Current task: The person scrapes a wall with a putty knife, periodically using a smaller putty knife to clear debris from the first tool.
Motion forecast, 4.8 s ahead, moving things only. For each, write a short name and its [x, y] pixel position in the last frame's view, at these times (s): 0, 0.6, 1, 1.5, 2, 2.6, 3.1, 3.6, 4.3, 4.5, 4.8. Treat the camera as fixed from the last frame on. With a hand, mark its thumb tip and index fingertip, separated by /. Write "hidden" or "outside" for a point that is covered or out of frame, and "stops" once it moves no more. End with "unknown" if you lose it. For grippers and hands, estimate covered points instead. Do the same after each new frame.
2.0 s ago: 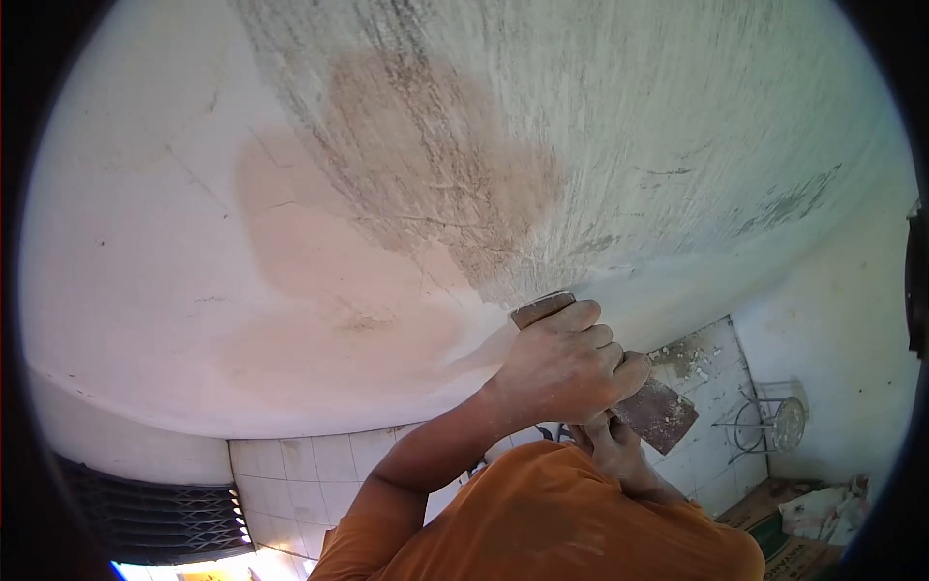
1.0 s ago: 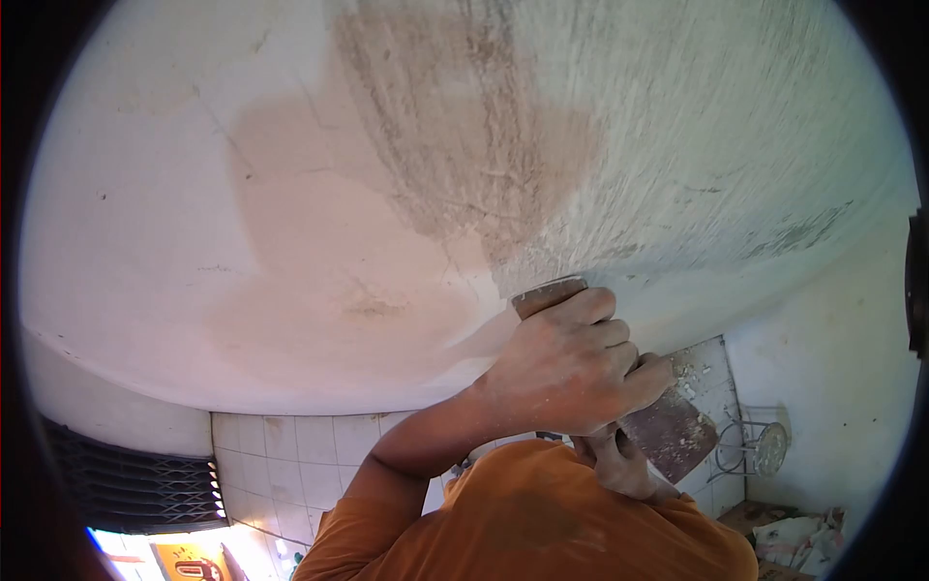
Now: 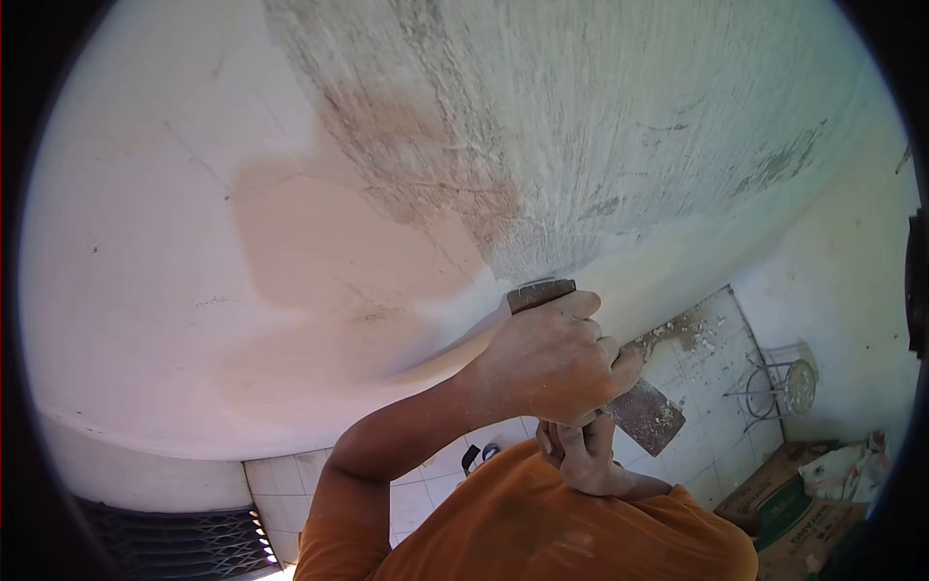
wide putty knife with gray-green handle: [541, 295] [553, 278] [539, 290] [545, 289] [541, 282] [536, 285] [538, 279] [536, 266] [551, 241] [544, 250] [545, 250]
smaller rusty putty knife: [643, 413] [670, 399] [660, 394] [667, 392] [673, 389] [668, 394] [671, 393] [678, 388] [701, 392] [696, 396] [699, 406]
left hand: [596, 373]/[590, 370] [620, 356]/[616, 354] [617, 360]/[607, 357] [620, 364]/[613, 353] [625, 359]/[614, 353] [622, 354]/[611, 351] [615, 354]/[604, 356] [618, 348]/[609, 346] [635, 344]/[625, 343] [630, 350]/[622, 346] [633, 355]/[623, 349]
right hand: [561, 416]/[550, 438] [579, 397]/[568, 424] [574, 404]/[568, 421] [580, 397]/[576, 425] [583, 398]/[579, 424] [586, 397]/[587, 427] [580, 400]/[579, 428] [583, 395]/[578, 431] [596, 395]/[579, 422] [591, 406]/[578, 423] [589, 402]/[570, 421]

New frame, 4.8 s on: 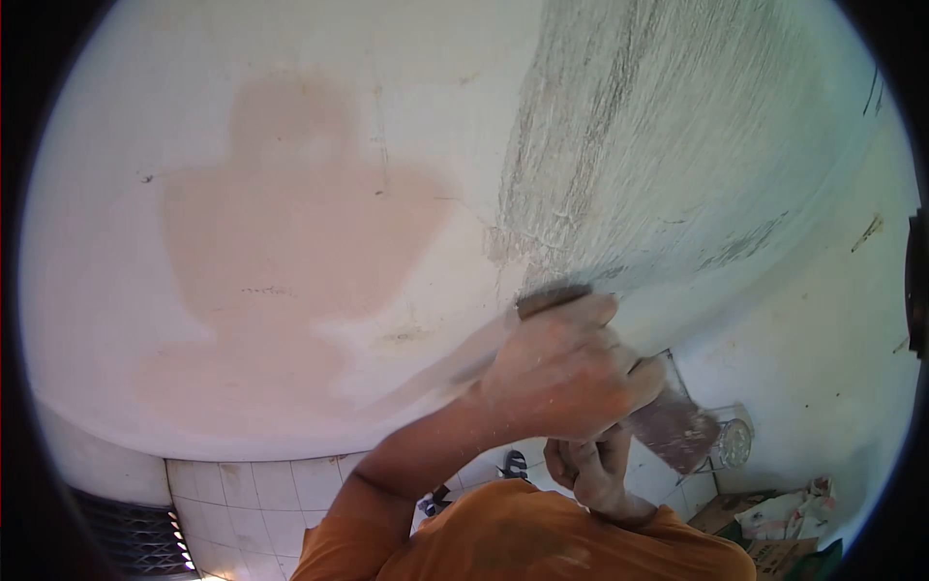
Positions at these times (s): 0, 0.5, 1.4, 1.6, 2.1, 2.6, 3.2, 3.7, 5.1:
wide putty knife with gray-green handle: [553, 299] [544, 304] [558, 279] [558, 282] [573, 267] [574, 271] [522, 330] [535, 322] [519, 331]
smaller rusty putty knife: [672, 427] [662, 428] [687, 419] [685, 422] [690, 443] [690, 440] [628, 427] [648, 422] [634, 416]
left hand: [619, 389]/[612, 383] [614, 385]/[606, 383] [620, 380]/[610, 383] [624, 380]/[614, 379] [650, 386]/[630, 376] [657, 379]/[625, 380] [588, 399]/[586, 396] [599, 393]/[595, 391] [585, 405]/[582, 399]
right hand: [579, 427]/[557, 446] [570, 434]/[552, 450] [584, 431]/[566, 452] [583, 432]/[556, 435] [580, 426]/[559, 449] [584, 421]/[570, 452] [548, 438]/[543, 466] [559, 426]/[556, 449] [553, 438]/[547, 462]

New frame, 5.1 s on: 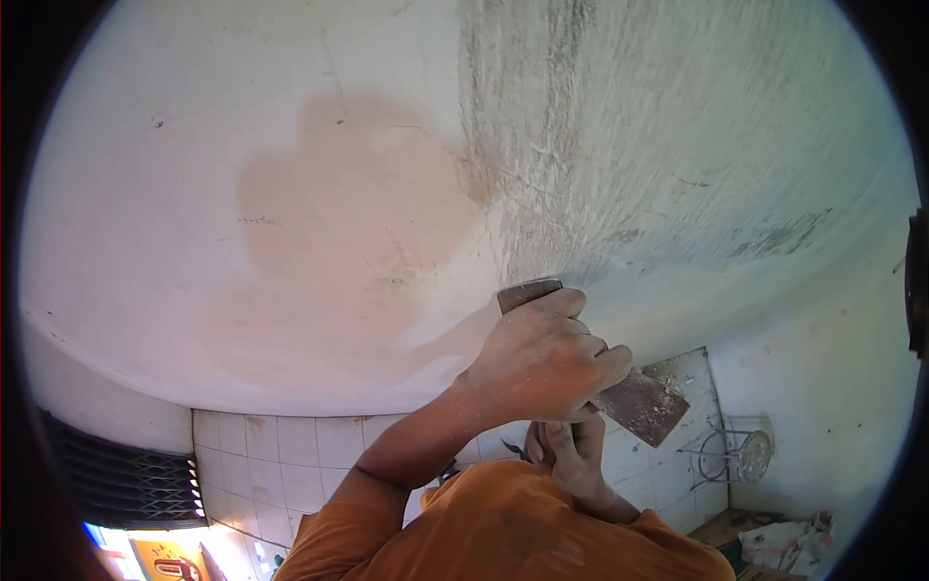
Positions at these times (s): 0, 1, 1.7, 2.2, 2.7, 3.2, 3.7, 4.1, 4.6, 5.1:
wide putty knife with gray-green handle: [530, 295] [540, 285] [548, 266] [547, 256] [546, 265] [540, 276] [554, 261] [564, 248] [565, 241] [558, 253]
smaller rusty putty knife: [640, 404] [650, 408] [666, 410] [676, 402] [667, 410] [650, 406] [672, 404] [693, 416] [691, 421] [671, 420]
left hand: [590, 383]/[586, 375] [601, 368]/[593, 366] [611, 373]/[597, 362] [621, 360]/[607, 355] [622, 364]/[611, 353] [605, 363]/[602, 356] [631, 349]/[614, 354] [632, 348]/[612, 352] [645, 352]/[619, 348] [635, 345]/[606, 353]
right hand: [552, 414]/[544, 439] [555, 405]/[546, 430] [557, 408]/[545, 426] [559, 406]/[547, 418] [563, 407]/[551, 428] [559, 401]/[542, 423] [562, 414]/[543, 398] [570, 412]/[547, 412] [569, 405]/[553, 389] [565, 406]/[544, 384]

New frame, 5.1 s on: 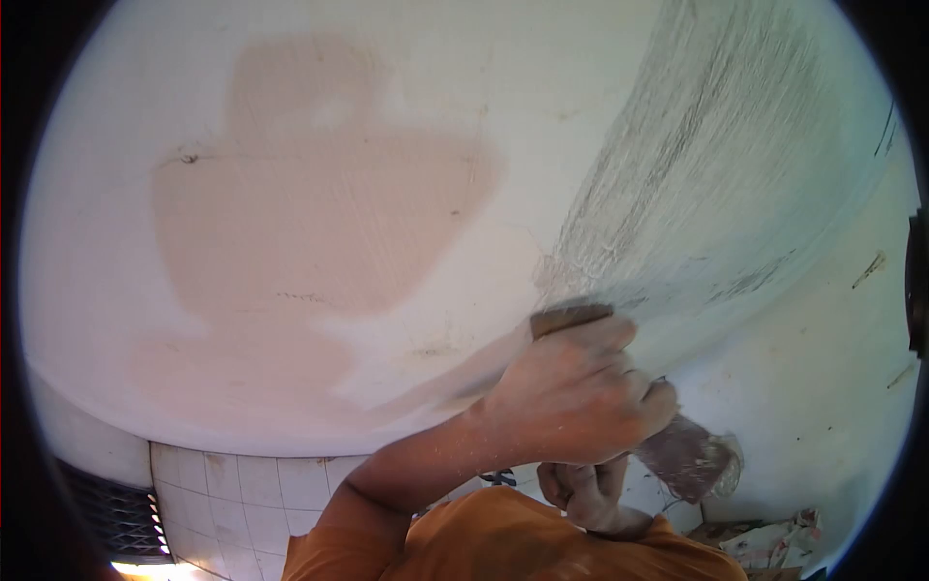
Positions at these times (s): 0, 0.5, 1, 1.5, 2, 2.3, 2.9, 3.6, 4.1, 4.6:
wide putty knife with gray-green handle: [569, 318] [579, 301] [567, 293] [573, 289] [492, 534] [506, 542] [513, 508] [538, 468] [535, 336] [536, 325]
smaller rusty putty knife: [679, 453] [697, 445] [705, 446] [699, 427] [524, 502] [526, 516] [535, 496] [596, 451] [614, 445] [627, 439]
left hand: [643, 397]/[622, 406] [636, 402]/[629, 402] [644, 399]/[636, 397] [640, 379]/[627, 380] [520, 512]/[516, 511] [525, 522]/[516, 517] [515, 498]/[521, 484] [550, 441]/[557, 430] [558, 436]/[563, 424] [576, 426]/[574, 414]
right hand: [579, 452]/[553, 434] [588, 449]/[562, 449] [587, 450]/[563, 468] [592, 437]/[569, 451] [504, 532]/[497, 530] [518, 536]/[508, 537] [528, 523]/[510, 501] [554, 474]/[535, 435] [547, 454]/[537, 444] [547, 441]/[533, 441]

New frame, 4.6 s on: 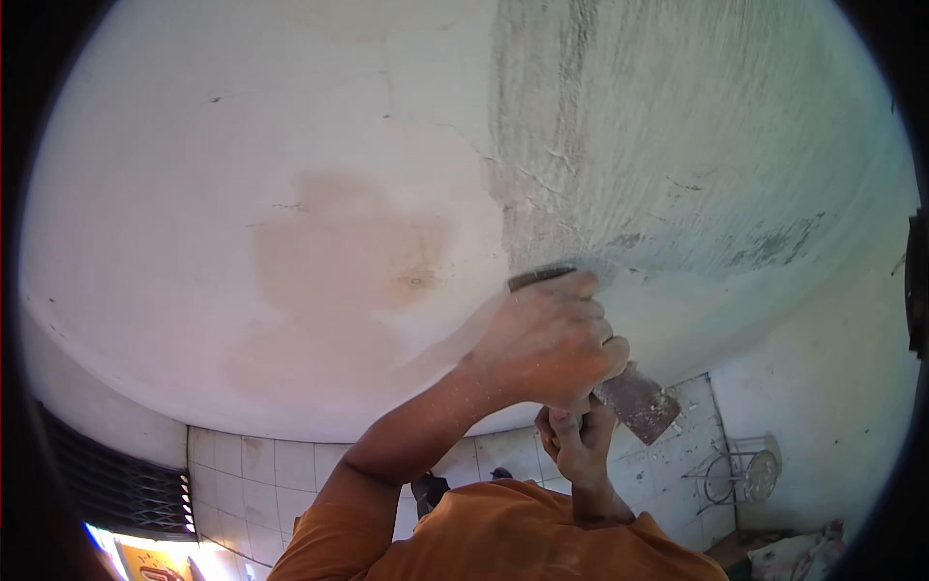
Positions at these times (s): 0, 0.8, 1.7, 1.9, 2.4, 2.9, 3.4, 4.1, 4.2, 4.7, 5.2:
wide putty knife with gray-green handle: [541, 277] [546, 293] [540, 280] [540, 293] [548, 272] [550, 265] [546, 256] [539, 246] [544, 234] [554, 228] [550, 209]
smaller rusty putty knife: [636, 401] [627, 415] [641, 410] [629, 411] [647, 407] [649, 397] [658, 405] [655, 404] [665, 395] [669, 401] [673, 397]
left hand: [582, 383]/[577, 368] [588, 375]/[575, 371] [599, 364]/[582, 362] [602, 374]/[577, 371] [610, 356]/[587, 356] [619, 343]/[587, 346] [617, 350]/[590, 347] [628, 343]/[588, 342] [631, 330]/[596, 329] [629, 323]/[602, 327] [625, 317]/[595, 316]
right hand: [554, 402]/[543, 405] [563, 414]/[553, 431] [554, 421]/[549, 427] [555, 420]/[548, 430] [564, 413]/[555, 428] [565, 408]/[559, 415] [575, 412]/[566, 428] [558, 406]/[553, 406] [564, 402]/[559, 403] [562, 400]/[559, 384] [555, 399]/[549, 385]

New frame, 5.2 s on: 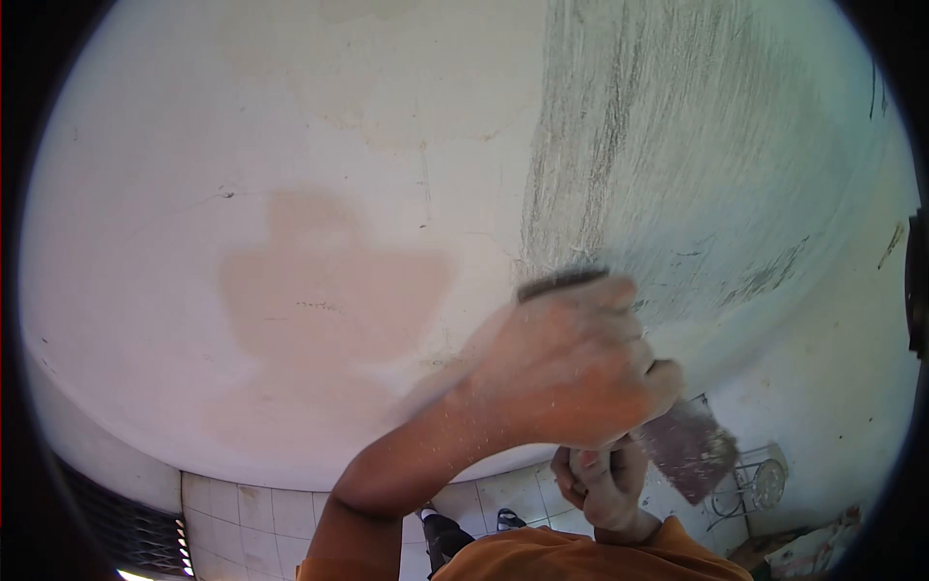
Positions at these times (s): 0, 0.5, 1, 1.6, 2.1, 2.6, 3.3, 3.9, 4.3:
wide putty knife with gray-green handle: [562, 283] [568, 240] [641, 390] [661, 337] [648, 400] [703, 309] [666, 364] [709, 282] [715, 298]
smaller rusty putty knife: [684, 446] [711, 423] [763, 348] [807, 274] [774, 351] [835, 234] [818, 276] [843, 202] [844, 209]
left hand: [637, 380]/[613, 385] [640, 368]/[627, 360] [674, 319]/[680, 291] [709, 291]/[707, 243] [696, 298]/[672, 270] [740, 235]/[726, 196] [707, 260]/[717, 207] [742, 208]/[737, 157] [765, 213]/[748, 157]
right hand: [576, 455]/[566, 441] [615, 438]/[585, 416] [652, 402]/[609, 358] [685, 379]/[626, 323] [683, 404]/[617, 343] [748, 319]/[662, 246] [705, 397]/[630, 293] [797, 317]/[666, 224] [792, 313]/[675, 222]

